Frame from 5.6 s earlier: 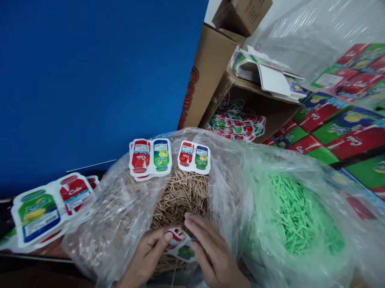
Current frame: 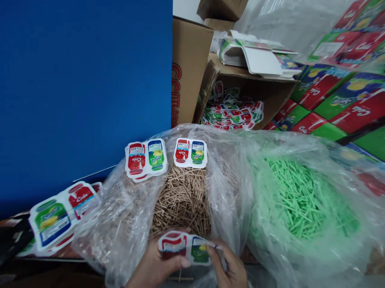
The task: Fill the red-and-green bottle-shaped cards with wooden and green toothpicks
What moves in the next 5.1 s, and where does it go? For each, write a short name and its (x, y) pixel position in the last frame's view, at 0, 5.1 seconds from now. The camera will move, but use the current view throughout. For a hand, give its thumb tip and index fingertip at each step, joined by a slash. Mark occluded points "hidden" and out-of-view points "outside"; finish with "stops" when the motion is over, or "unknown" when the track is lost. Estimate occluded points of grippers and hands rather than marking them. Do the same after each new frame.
right hand: (209, 248)/(204, 248) (291, 183)/(293, 181)

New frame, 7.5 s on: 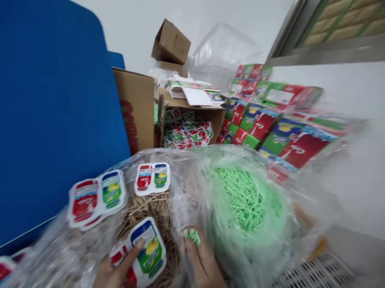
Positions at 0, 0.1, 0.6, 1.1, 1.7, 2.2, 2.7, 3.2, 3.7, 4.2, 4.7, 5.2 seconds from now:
red-and-green bottle-shaped card: (137, 256) (132, 268) (131, 276) (135, 278) (136, 281) (133, 275) (149, 265) (156, 269) (152, 268) (144, 271) (138, 277) (137, 275)
bunch of green toothpicks: (192, 237) (177, 244) (168, 271) (169, 273) (173, 276) (174, 268) (176, 243) (168, 239) (164, 243) (169, 248) hidden hidden
left hand: (144, 238)/(140, 240) (140, 250)/(136, 254) (138, 259)/(135, 272) (139, 259)/(138, 273) (140, 262)/(140, 268) (139, 265)/(140, 276) (152, 262)/(146, 279) (152, 271)/(154, 282) (153, 274)/(157, 272) (152, 272)/(144, 282) (147, 272)/(150, 274) (141, 276)/(141, 272)
right hand: (191, 237)/(180, 241) (176, 246)/(166, 243) (166, 271)/(155, 267) (169, 273)/(158, 267) (170, 276)/(159, 270) (169, 268)/(161, 268) (173, 241)/(171, 239) (163, 235)/(158, 240) (158, 244)/(152, 243) (160, 254)/(153, 256) (160, 277)/(145, 272) (146, 281)/(142, 266)

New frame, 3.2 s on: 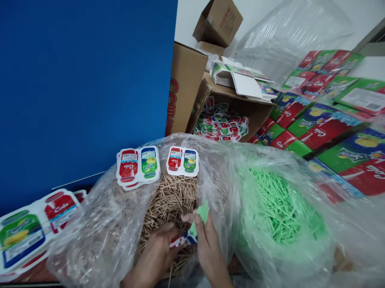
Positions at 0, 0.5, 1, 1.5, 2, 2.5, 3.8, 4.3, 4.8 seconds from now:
red-and-green bottle-shaped card: (183, 240) (180, 238) (174, 238) (170, 241) (170, 239) (135, 215) (136, 164) stops
red-and-green bottle-shaped card: (182, 161) (182, 161) (182, 161) (182, 161) (182, 161) (182, 161) (182, 161) (183, 158) (177, 220)
left hand: (177, 240)/(179, 249) (179, 243)/(182, 242) (179, 241)/(172, 246) (178, 240)/(179, 243) (177, 242)/(174, 238) (120, 215)/(128, 216) (177, 148)/(174, 144) (179, 143)/(175, 144) (161, 217)/(162, 218)
right hand: (196, 214)/(188, 217) (190, 220)/(181, 217) (192, 229)/(182, 228) (191, 248)/(179, 239) (178, 247)/(174, 233) (151, 210)/(149, 208) (200, 170)/(195, 169) (200, 169)/(200, 162) (188, 212)/(186, 209)

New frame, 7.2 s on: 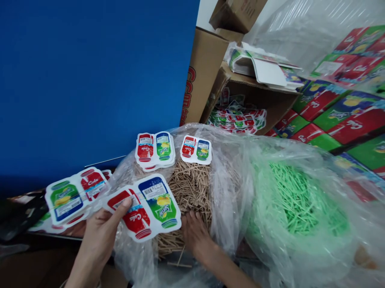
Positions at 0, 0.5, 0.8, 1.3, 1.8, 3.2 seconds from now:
red-and-green bottle-shaped card: (145, 208) (144, 207) (145, 207) (171, 247) (192, 252) (187, 233)
bunch of wooden toothpicks: hidden hidden (195, 217) (192, 212) hidden (225, 206)
left hand: (131, 195)/(129, 194) (134, 200)/(129, 195) (132, 195)/(130, 196) (163, 224)/(164, 229) (186, 225)/(191, 231) (189, 224)/(183, 230)
right hand: (189, 233)/(181, 220) (192, 236)/(183, 223) (194, 225)/(187, 223) (189, 212)/(185, 220) (187, 220)/(181, 214) (223, 204)/(217, 204)

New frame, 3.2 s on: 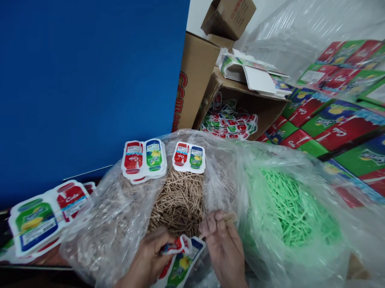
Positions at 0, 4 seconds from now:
right hand: (217, 223)/(211, 223) (259, 248)/(253, 227)

